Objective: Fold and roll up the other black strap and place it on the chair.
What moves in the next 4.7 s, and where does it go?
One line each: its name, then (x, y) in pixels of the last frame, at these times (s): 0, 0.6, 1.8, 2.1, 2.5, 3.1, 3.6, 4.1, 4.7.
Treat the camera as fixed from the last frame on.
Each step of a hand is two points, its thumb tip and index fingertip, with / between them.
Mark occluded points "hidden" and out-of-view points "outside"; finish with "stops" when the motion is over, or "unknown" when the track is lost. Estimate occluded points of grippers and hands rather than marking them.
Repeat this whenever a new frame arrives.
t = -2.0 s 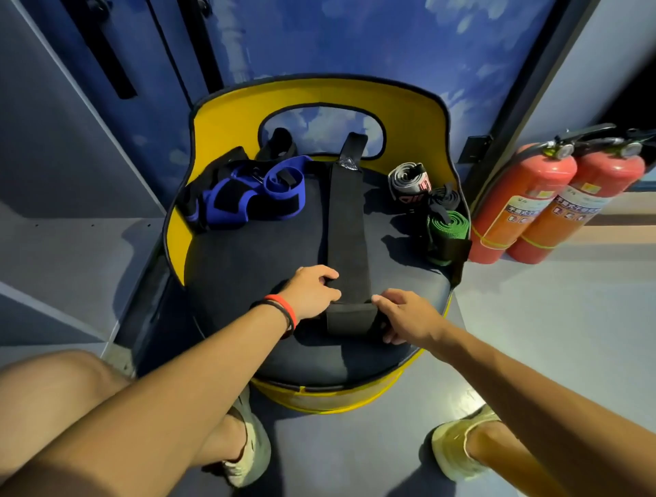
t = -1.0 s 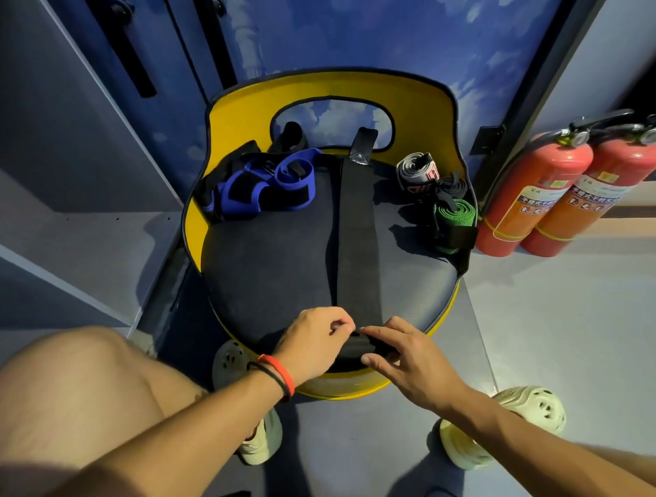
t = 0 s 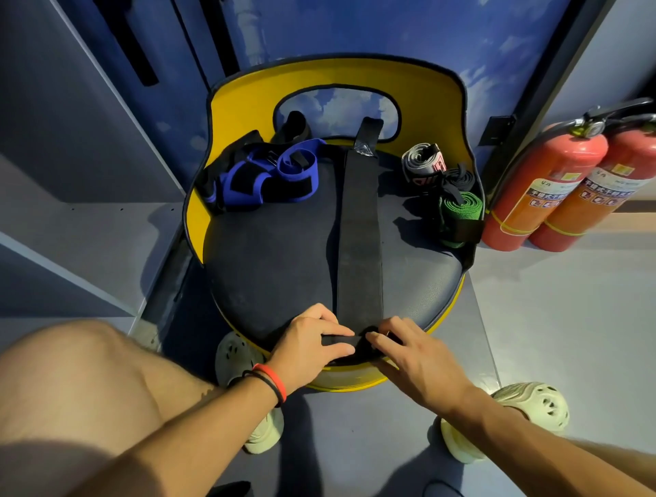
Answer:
black strap: (360, 251) (360, 246) (360, 246) (360, 245) (366, 251) (363, 247) (368, 250) (364, 252) (371, 259)
left hand: (352, 339)/(351, 326) (349, 332)/(342, 321) (349, 308)/(345, 302) (355, 315)/(341, 294) (360, 327)/(346, 303) (350, 297)/(337, 325) (355, 295)/(351, 285) (359, 311)/(353, 293) (364, 312)/(348, 298)
right hand: (375, 360)/(373, 339) (376, 335)/(379, 327) (376, 331)/(375, 306) (377, 324)/(380, 311) (380, 326)/(384, 325) (379, 327)/(385, 295) (376, 320)/(380, 303) (382, 333)/(379, 305) (383, 318)/(383, 293)

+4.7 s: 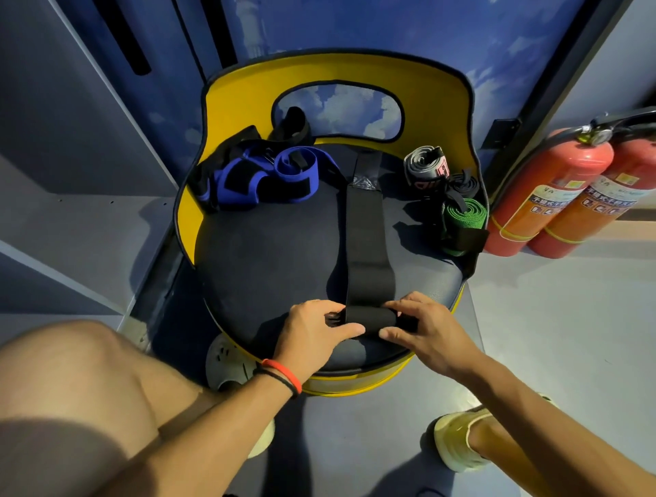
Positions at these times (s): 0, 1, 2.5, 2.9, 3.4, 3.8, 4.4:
black strap: (369, 266) (367, 269) (363, 278) (366, 277) (362, 291) stops
left hand: (361, 322)/(344, 307) (362, 273)/(349, 260) (348, 295)/(343, 315) (353, 286)/(348, 286) (362, 314)/(343, 332) (362, 307)/(339, 292) (346, 244)/(336, 278)
right hand: (380, 329)/(381, 302) (380, 339)/(378, 303) (366, 324)/(380, 304) (370, 317)/(380, 287) (375, 307)/(382, 330) (371, 302)/(395, 312) (372, 334)/(374, 289)

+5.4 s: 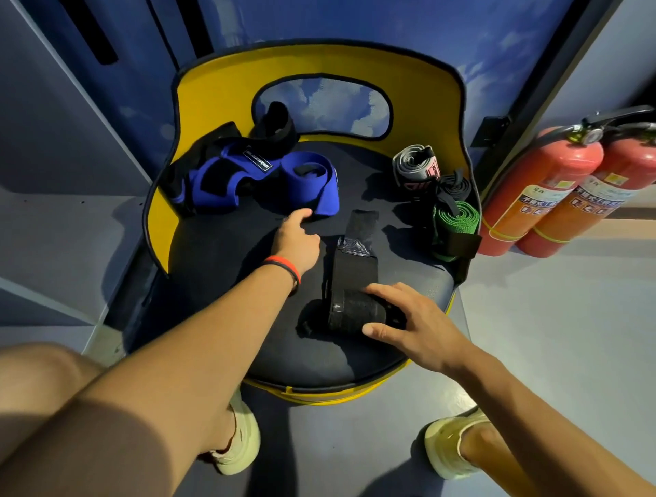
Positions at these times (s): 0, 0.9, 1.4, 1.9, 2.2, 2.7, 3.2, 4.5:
black strap: (356, 302) (357, 303) (355, 296) (358, 299) (352, 322) (349, 310) (362, 308) (359, 282)
left hand: (313, 237)/(311, 211) (347, 295)/(334, 278) (357, 288)/(344, 298) (361, 272)/(328, 300) (333, 290)/(324, 330) (355, 332)/(349, 292) (357, 297)/(349, 287) (366, 303)/(339, 251)
right hand: (365, 324)/(365, 287) (372, 309)/(370, 297) (378, 290)/(378, 276) (357, 305)/(372, 275) (353, 309)/(370, 295) (353, 290)/(370, 291) (368, 313)/(372, 287) (391, 270)/(384, 258)

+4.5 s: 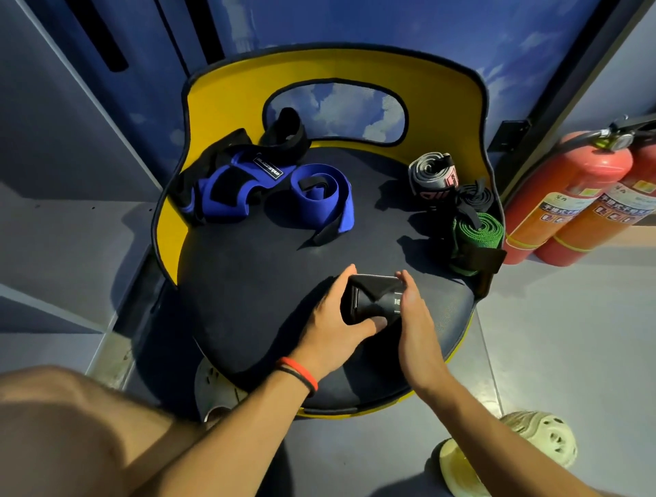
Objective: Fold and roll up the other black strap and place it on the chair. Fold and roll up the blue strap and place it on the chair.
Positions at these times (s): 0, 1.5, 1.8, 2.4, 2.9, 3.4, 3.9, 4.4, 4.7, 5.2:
black strap: (375, 299) (383, 256) (415, 198) (423, 194) (428, 191) stops
blue strap with logo patch: (321, 195) (321, 195) (321, 195) (321, 195) (322, 192) (309, 205) (310, 227) (304, 235) (305, 210) (309, 225)
left hand: (382, 321)/(353, 264) (366, 269)/(351, 242) (349, 276)/(353, 269) (342, 264)/(350, 259) (322, 224)/(320, 187) (269, 195)/(270, 225) (237, 263)/(267, 245) (189, 255)/(213, 266) (202, 261)/(230, 258) (295, 292)/(308, 282)
right hand: (410, 288)/(400, 272) (378, 286)/(396, 233) (411, 223)/(419, 185) (417, 215)/(437, 185) (349, 245)/(330, 209) (352, 215)/(367, 220) (405, 212)/(390, 199) (422, 217)/(409, 215) (412, 214)/(407, 184) (367, 252)/(359, 242)

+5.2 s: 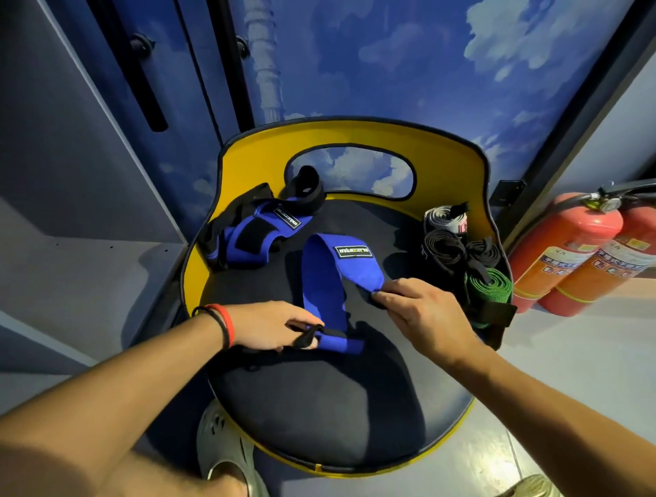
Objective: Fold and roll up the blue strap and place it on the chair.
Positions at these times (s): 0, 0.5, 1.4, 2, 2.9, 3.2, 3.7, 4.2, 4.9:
blue strap with logo patch: (328, 275) (341, 270) (337, 288) (339, 291) (388, 291) (373, 271) (358, 275) (354, 275) (339, 254)
blue strap with logo patch: (257, 233) (264, 228) (272, 285) (275, 288) (293, 235) (311, 259) (315, 266) (329, 279) (330, 248)
black wrap with blue stripes: (304, 191) (304, 191) (301, 224) (283, 221) hidden hidden (261, 224) stops
left hand: (316, 341)/(328, 331) (277, 227)/(240, 208) (283, 254)/(267, 256) (280, 278)/(271, 233) (290, 227)/(295, 196) (304, 252)/(318, 212) (320, 222)/(342, 221) (328, 225)/(348, 224) (335, 231)/(321, 264)
right hand: (385, 303)/(376, 293) (385, 324)/(381, 322) (371, 321)/(342, 308) (374, 324)/(334, 309) (399, 255)/(397, 242) (397, 236)/(395, 219) (382, 225)/(366, 215) (372, 226)/(362, 210) (324, 257)/(340, 233)

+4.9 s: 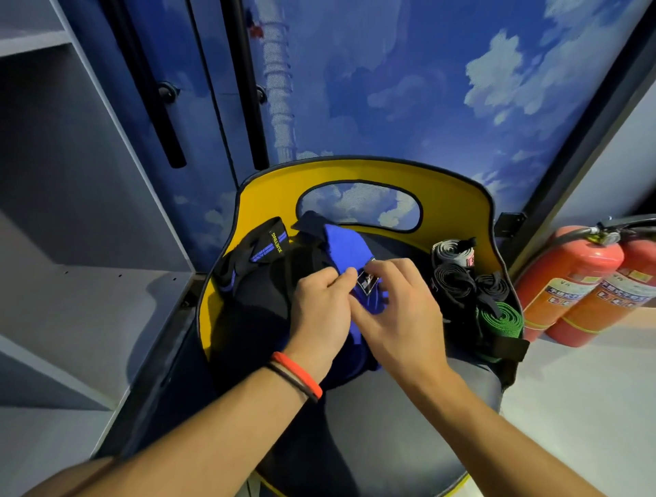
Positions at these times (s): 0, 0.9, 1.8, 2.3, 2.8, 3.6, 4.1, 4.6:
blue strap with logo patch: (359, 292) (380, 322) (377, 337) (372, 336) (381, 330) (384, 330) stops
blue strap with logo patch: (351, 287) (379, 313) (387, 325) (382, 308) (384, 316) (382, 314) (384, 312) (388, 320)
left hand: (354, 270)/(343, 303) (358, 249)/(351, 275) (358, 260)/(359, 273) (367, 268)/(357, 267) (358, 342)/(361, 332) (379, 315)/(347, 284) (367, 308)/(373, 284) (391, 344)/(407, 359)
right hand: (346, 295)/(359, 272) (398, 245)/(390, 278) (390, 321)/(403, 308) (354, 316)/(390, 307) (398, 324)/(403, 321) (393, 299)/(394, 292) (399, 288)/(393, 289) (430, 392)/(432, 395)

